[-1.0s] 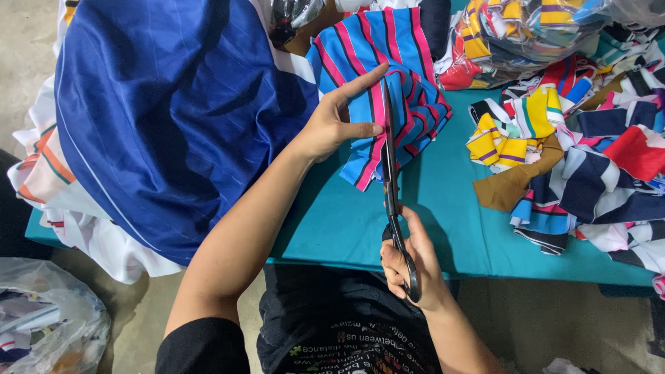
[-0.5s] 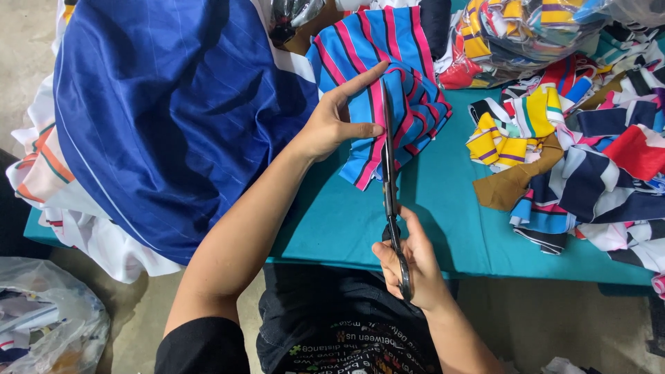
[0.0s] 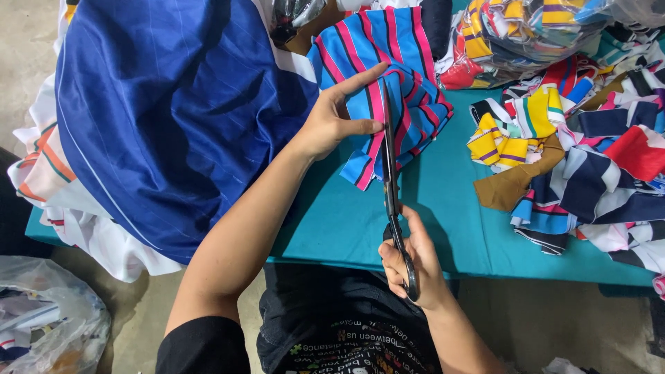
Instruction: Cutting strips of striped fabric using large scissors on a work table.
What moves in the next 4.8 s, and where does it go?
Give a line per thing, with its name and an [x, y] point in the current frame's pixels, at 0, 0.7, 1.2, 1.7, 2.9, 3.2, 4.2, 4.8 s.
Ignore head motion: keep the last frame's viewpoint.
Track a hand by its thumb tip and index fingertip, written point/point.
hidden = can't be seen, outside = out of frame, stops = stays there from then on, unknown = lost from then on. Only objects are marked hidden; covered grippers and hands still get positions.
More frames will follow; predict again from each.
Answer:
left hand: [383, 126]/[385, 68] [372, 101]/[379, 69] [381, 127]/[382, 68] [382, 130]/[384, 69] [377, 111]/[379, 71] [374, 116]/[374, 66] [371, 101]/[378, 76] [380, 125]/[381, 68]

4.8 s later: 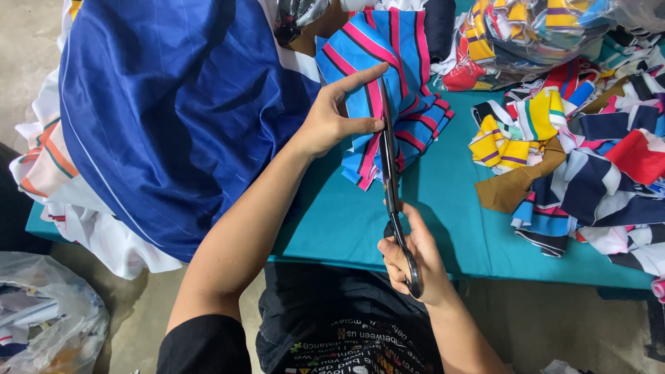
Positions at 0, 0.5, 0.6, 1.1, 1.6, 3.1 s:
large black scissors: [392, 193] [392, 193] [392, 193] [392, 193] [392, 191] [478, 185]
left hand: [383, 125]/[385, 67] [376, 112]/[379, 64] [376, 116]/[379, 64] [383, 125]/[385, 65] [386, 130]/[386, 66] [355, 94]/[366, 78]
right hand: [380, 243]/[383, 202] [381, 246]/[385, 203] [381, 246]/[385, 202] [382, 246]/[383, 202] [379, 243]/[382, 202] [460, 240]/[484, 194]

